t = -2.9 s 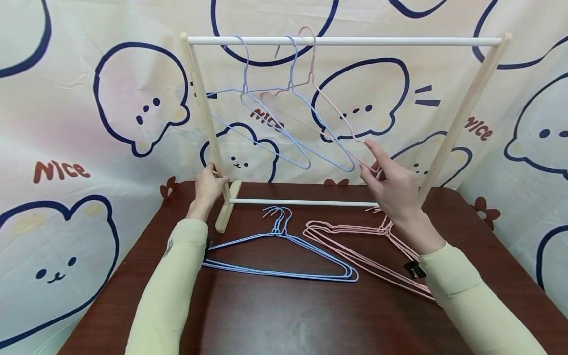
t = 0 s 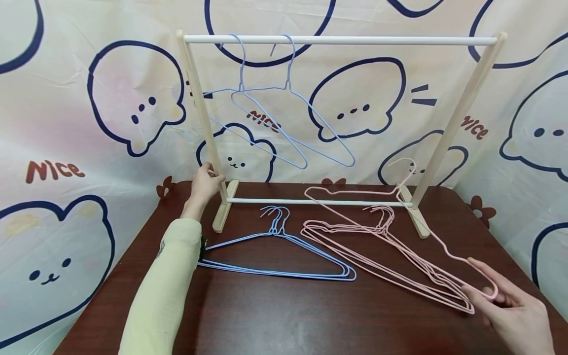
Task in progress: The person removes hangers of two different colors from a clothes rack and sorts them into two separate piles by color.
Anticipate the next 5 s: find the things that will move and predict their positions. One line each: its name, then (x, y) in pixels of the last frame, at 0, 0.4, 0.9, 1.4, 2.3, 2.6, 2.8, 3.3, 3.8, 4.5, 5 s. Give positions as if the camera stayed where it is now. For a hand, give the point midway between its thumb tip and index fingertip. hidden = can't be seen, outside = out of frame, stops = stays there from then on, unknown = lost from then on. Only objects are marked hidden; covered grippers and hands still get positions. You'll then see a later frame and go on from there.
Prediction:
pink wire hanger: (397, 225) (392, 241) (388, 250) (387, 251) stops
right hand: (464, 270) (453, 276) (456, 286) (457, 290) (420, 260) (405, 240) (392, 224) (369, 191) (347, 168) (331, 154) (332, 149)

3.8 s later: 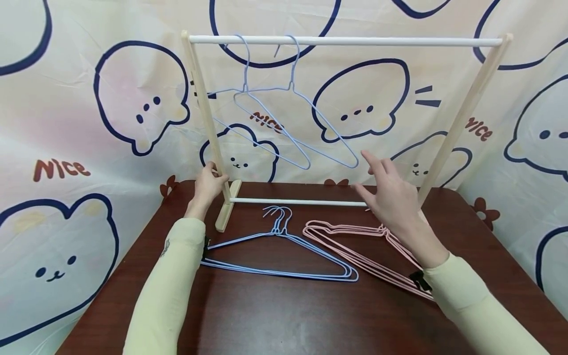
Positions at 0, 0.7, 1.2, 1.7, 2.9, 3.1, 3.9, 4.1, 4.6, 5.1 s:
blue wire hanger: (293, 114) (290, 115) (290, 115) (305, 107) (321, 160) (308, 180) (284, 238) (282, 244) (282, 252) (281, 253)
right hand: (350, 169) (335, 154) (336, 150) (347, 151) (365, 201) (359, 216) (332, 252) (330, 256) (335, 266) (335, 252)

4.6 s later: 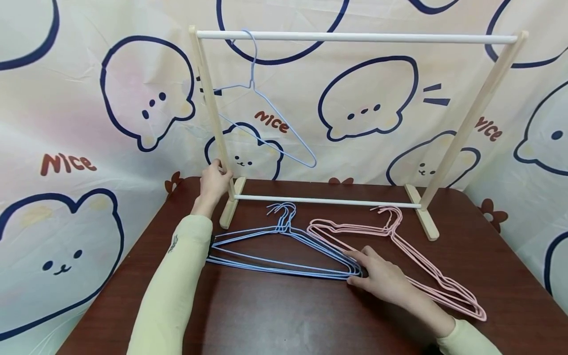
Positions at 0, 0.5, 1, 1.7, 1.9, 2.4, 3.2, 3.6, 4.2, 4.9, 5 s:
blue wire hanger: (252, 113) (252, 113) (252, 113) (252, 113) (252, 113) (253, 115) (268, 96) (282, 122) (302, 161) (313, 198) (313, 200)
right hand: (340, 265) (340, 251) (335, 212) (311, 170) (303, 162) (296, 152) (315, 146) (332, 167) (356, 200) (368, 224) (368, 227)

